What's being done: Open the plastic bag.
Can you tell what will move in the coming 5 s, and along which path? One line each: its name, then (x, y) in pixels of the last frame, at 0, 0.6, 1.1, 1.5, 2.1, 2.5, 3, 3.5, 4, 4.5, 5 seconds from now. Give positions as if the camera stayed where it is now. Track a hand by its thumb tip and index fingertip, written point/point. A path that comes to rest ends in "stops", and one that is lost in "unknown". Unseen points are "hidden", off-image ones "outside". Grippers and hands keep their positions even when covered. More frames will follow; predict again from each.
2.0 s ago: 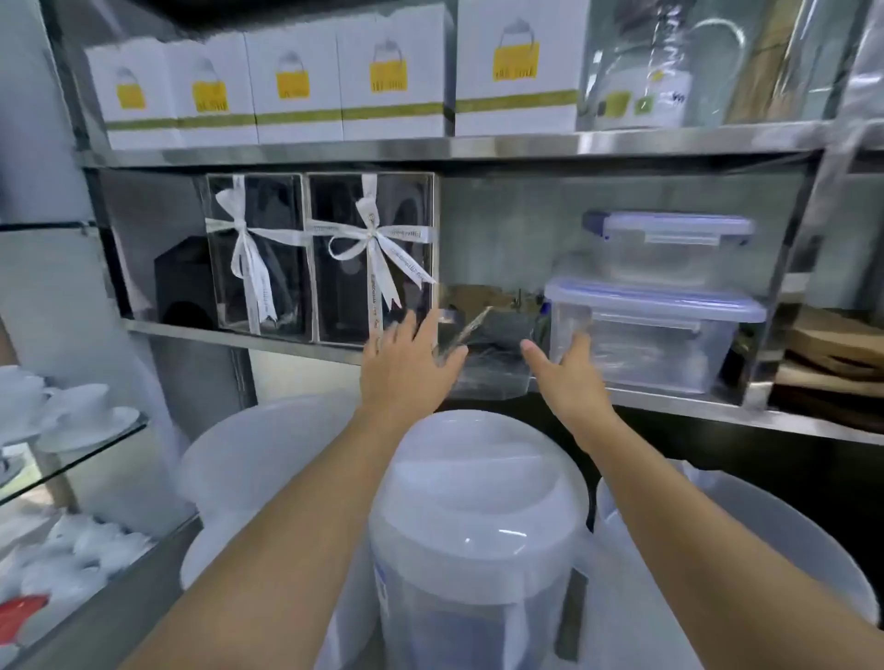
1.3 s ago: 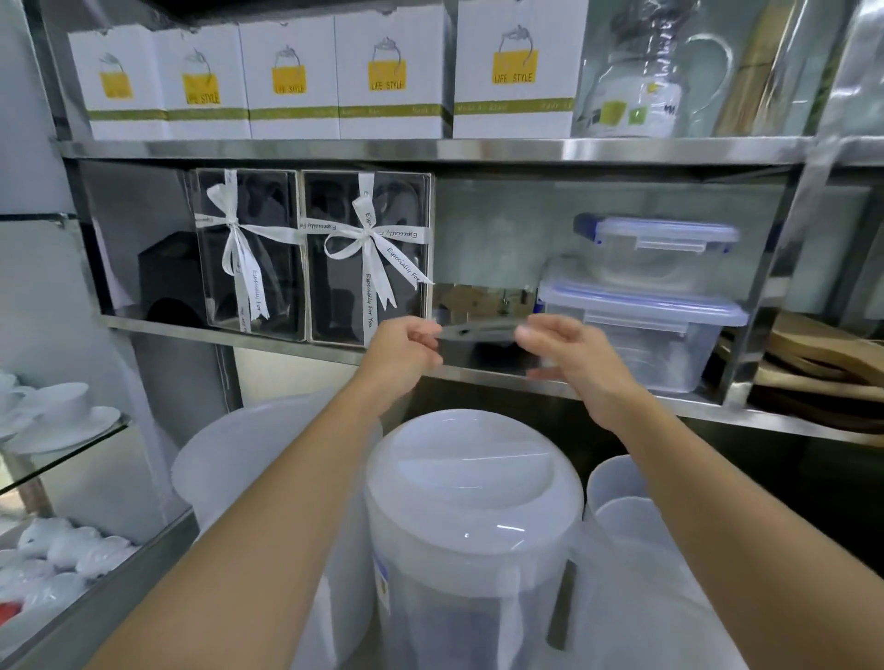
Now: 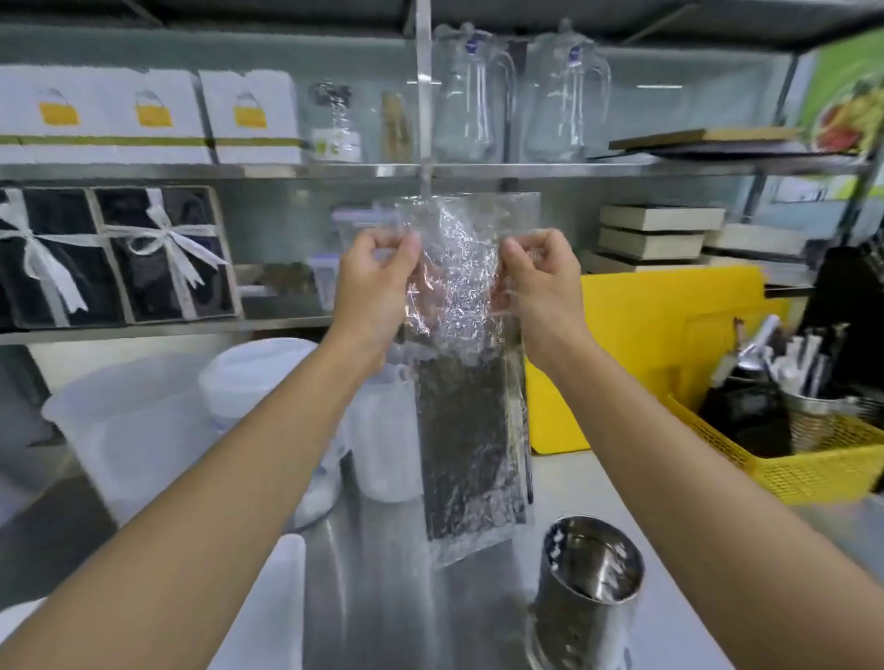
clear plastic bag: (470, 380) (679, 381) (711, 403) (695, 491) (744, 585) (718, 607) (771, 643) (768, 628) (747, 604) (742, 616) (715, 622)
bunch of black straws: (470, 445) (688, 440) (721, 450) (728, 546) (782, 643) (721, 668) outside (726, 631) (694, 575) (703, 560) (702, 554)
left hand: (415, 233)/(412, 243) (651, 311)/(650, 312) (701, 333)/(688, 332) (643, 422)/(627, 422) (731, 484)/(670, 472) (655, 514)/(656, 489) (686, 513)/(709, 505) (679, 513)/(665, 491) (763, 648)/(702, 601) (743, 629)/(661, 564) (736, 609)/(670, 590)
right hand: (506, 240)/(511, 249) (713, 276)/(721, 282) (749, 331)/(752, 314) (686, 444)/(667, 405) (688, 506)/(661, 489) (729, 526)/(716, 508) (736, 492)/(738, 428) (762, 480)/(782, 499) (825, 535)/(832, 532) (871, 653)/(875, 651) (873, 645)/(864, 640)

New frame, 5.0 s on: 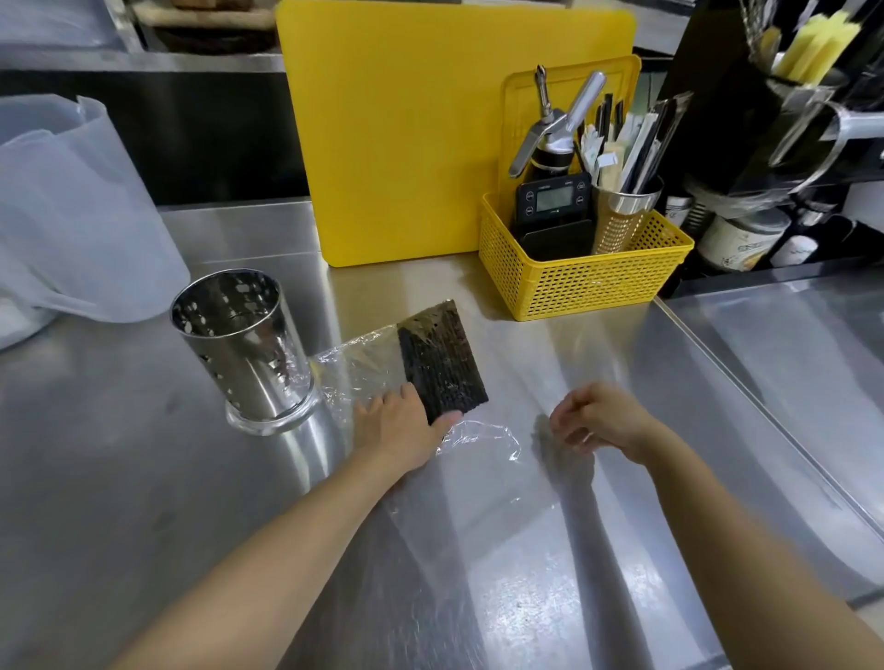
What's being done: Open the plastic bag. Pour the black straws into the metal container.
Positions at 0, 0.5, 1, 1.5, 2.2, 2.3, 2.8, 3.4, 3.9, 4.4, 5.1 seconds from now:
clear plastic bag: (435, 421) (442, 451) (407, 441) (368, 400) (389, 314) (388, 297) (368, 300) (303, 290) (283, 294) (289, 194) (275, 118)
bunch of black straws: (442, 362) (442, 381) (443, 383) (416, 375) (419, 354) (425, 342) (401, 334) (307, 341) (304, 356) (357, 293) (280, 247)
left hand: (453, 409)/(406, 396) (431, 470)/(397, 393) (402, 429)/(391, 409) (399, 419)/(410, 400) (312, 200)/(349, 197) (292, 171)/(327, 173) (309, 184)/(322, 205) (222, 123)/(236, 151) (292, 127)/(290, 138) (118, 77)/outside (148, 79)/(155, 77)
right hand: (568, 431)/(557, 428) (541, 452)/(529, 451) (488, 440)/(500, 401) (493, 376)/(473, 365) (477, 286)/(471, 283) (479, 271)/(471, 268) (461, 267)/(459, 258) (478, 289)/(470, 291) (355, 248)/(350, 262) (414, 182)/(402, 195) (446, 202)/(439, 209)

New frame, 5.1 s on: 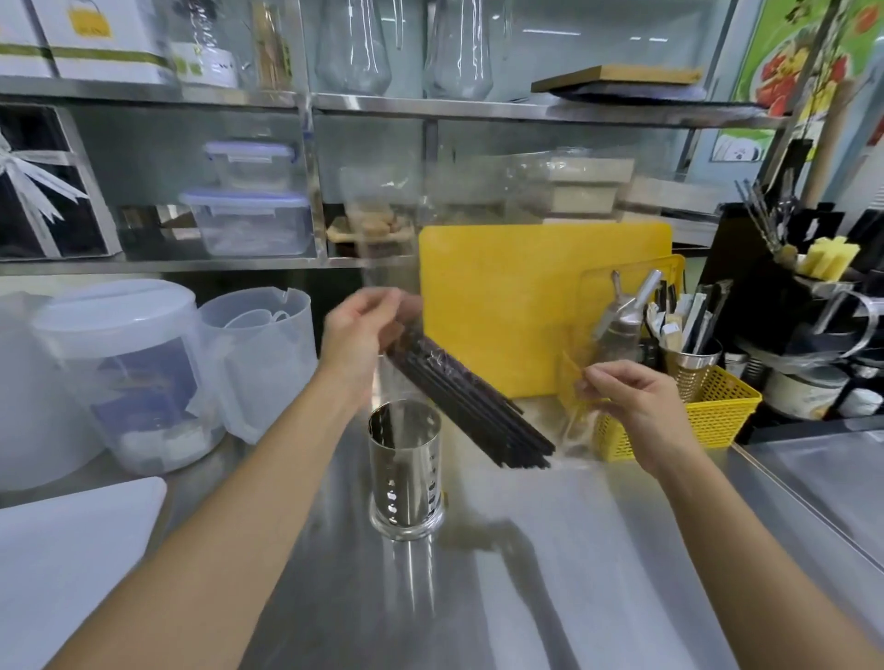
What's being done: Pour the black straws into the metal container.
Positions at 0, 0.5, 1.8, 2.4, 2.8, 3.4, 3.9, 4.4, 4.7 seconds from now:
clear plastic bag: (477, 325) (471, 325) (491, 351) (503, 346) (509, 327) (518, 307) (483, 286) (467, 280) (463, 275)
bunch of black straws: (470, 403) (466, 416) (550, 420) (544, 396) (570, 368) (560, 344) (521, 332) (501, 333) (488, 341)
left hand: (408, 305)/(421, 308) (383, 295)/(395, 295) (550, 258)/(547, 273) (507, 245)/(500, 254) (496, 240)/(492, 248) (459, 228)/(457, 239) (400, 243)/(397, 247) (382, 267)/(369, 261) (380, 266)/(378, 260)
right hand: (582, 374)/(577, 379) (566, 383)/(562, 387) (581, 330)/(579, 323) (641, 335)/(637, 336) (655, 279)/(654, 284) (629, 213)/(629, 217) (546, 181)/(546, 184) (499, 171)/(499, 177) (466, 165)/(469, 168)

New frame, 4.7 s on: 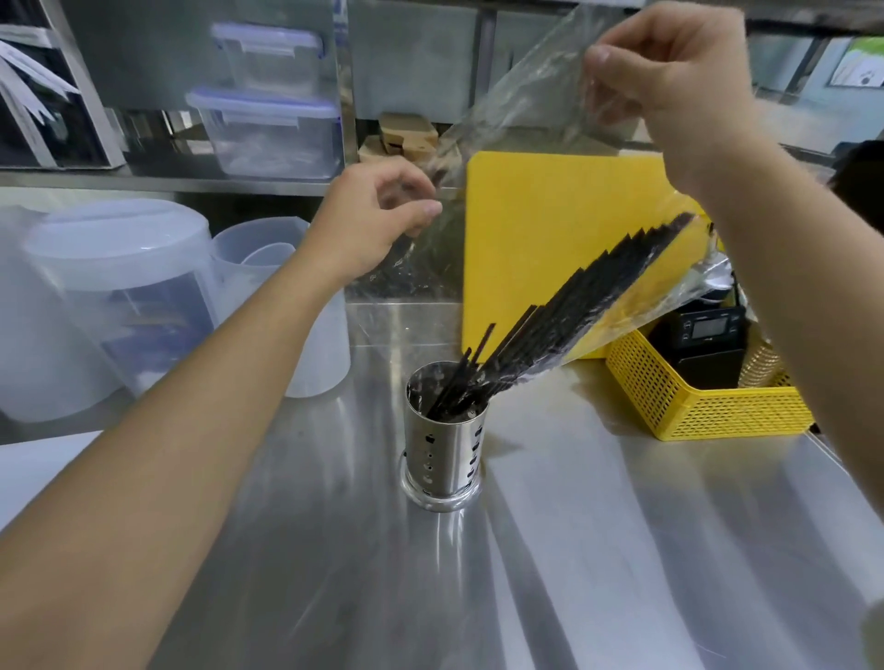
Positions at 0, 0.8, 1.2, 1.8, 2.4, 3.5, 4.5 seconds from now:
clear plastic bag: (552, 221) (529, 231) (518, 244) (501, 231) (434, 233) (416, 200) (421, 131)
bunch of black straws: (573, 311) (549, 341) (536, 348) (528, 338) (487, 340) (455, 381) (455, 381)
left hand: (440, 202)/(437, 194) (411, 215)/(415, 222) (397, 225)/(405, 230) (370, 232)/(373, 236) (315, 260)/(323, 258) (291, 237)/(297, 239) (272, 179)/(277, 179)
right hand: (584, 54)/(590, 59) (695, 183)/(677, 186) (646, 246)/(645, 245) (629, 182)/(637, 179) (568, 139)/(585, 132) (575, 90)/(558, 139) outside

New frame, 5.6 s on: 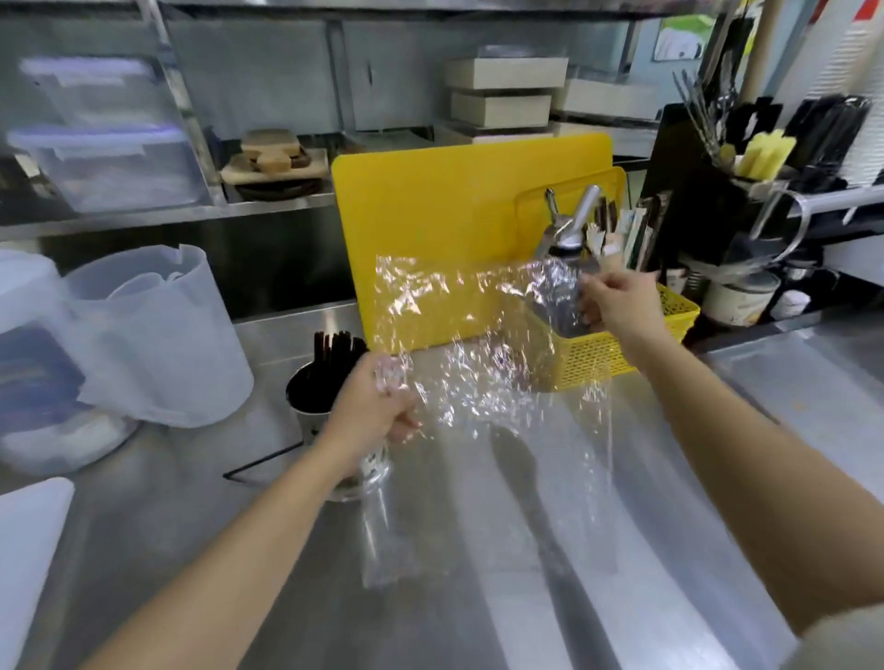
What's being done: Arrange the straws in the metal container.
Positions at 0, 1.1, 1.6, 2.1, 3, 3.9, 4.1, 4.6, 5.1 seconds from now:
clear plastic bag: (490, 414) (525, 519) (503, 483) stops
bunch of black straws: (329, 370) (329, 370) (329, 370) (329, 370) (329, 370) (329, 370) (329, 370) (329, 370) (347, 352)
single black straw: (264, 460) (264, 460) (264, 460) (261, 453) (160, 334) (267, 378) (260, 360) (260, 360) hidden
left hand: (414, 394)/(401, 365) (469, 500)/(461, 482) (268, 482)/(273, 485) (290, 448)/(302, 434) (180, 323)/(169, 321) (314, 370)/(306, 354) (290, 352)/(272, 331) (280, 368)/(280, 361) (297, 362)/(300, 352)
right hand: (579, 277)/(576, 297) (549, 474)/(557, 450) (450, 436)/(452, 426) (397, 430)/(396, 426) (390, 438)/(382, 443) (406, 438)/(398, 441) (364, 398)/(377, 389) (335, 358)/(344, 355) (342, 325)/(364, 338)

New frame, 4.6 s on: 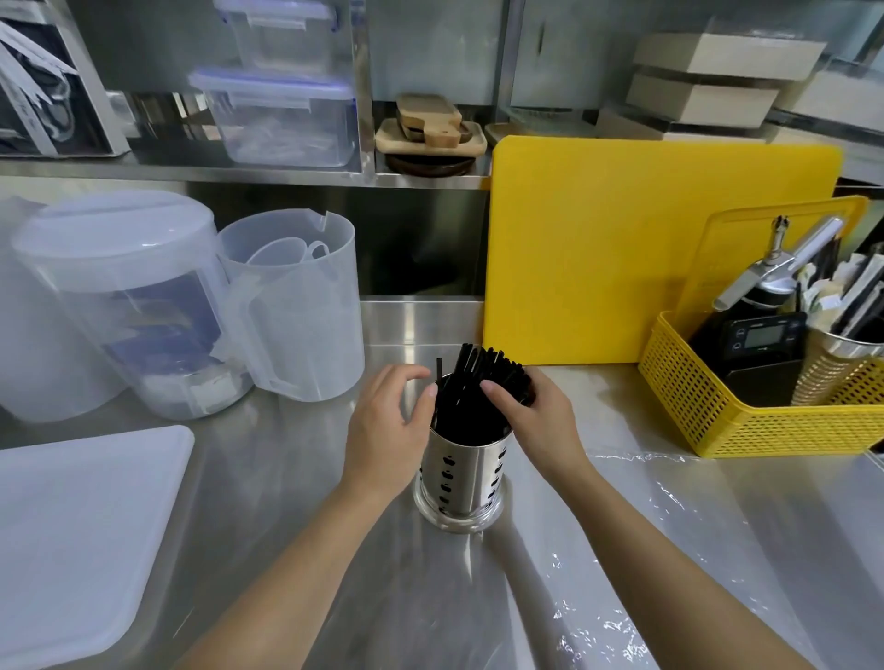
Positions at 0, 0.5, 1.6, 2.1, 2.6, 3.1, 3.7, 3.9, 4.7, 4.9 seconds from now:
bunch of black straws: (481, 392) (507, 380) (481, 444) (455, 482) (443, 533) (451, 567) (470, 612) (468, 613) (407, 538) (383, 515)
left hand: (430, 384)/(430, 374) (450, 381)/(453, 368) (529, 402)/(515, 400) (502, 418)/(499, 434) (493, 475)/(507, 476) (497, 510)/(506, 497) (513, 550)/(528, 544) (506, 549)/(525, 544) (403, 452)/(431, 443) (396, 448)/(409, 448)
right hand: (485, 380)/(492, 377) (502, 345)/(528, 367) (478, 327)/(502, 346) (467, 385)/(477, 396) (462, 426)/(489, 468) (465, 466)/(487, 499) (472, 484)/(470, 504) (484, 467)/(490, 510) (439, 537)/(435, 541) (451, 528)/(414, 524)

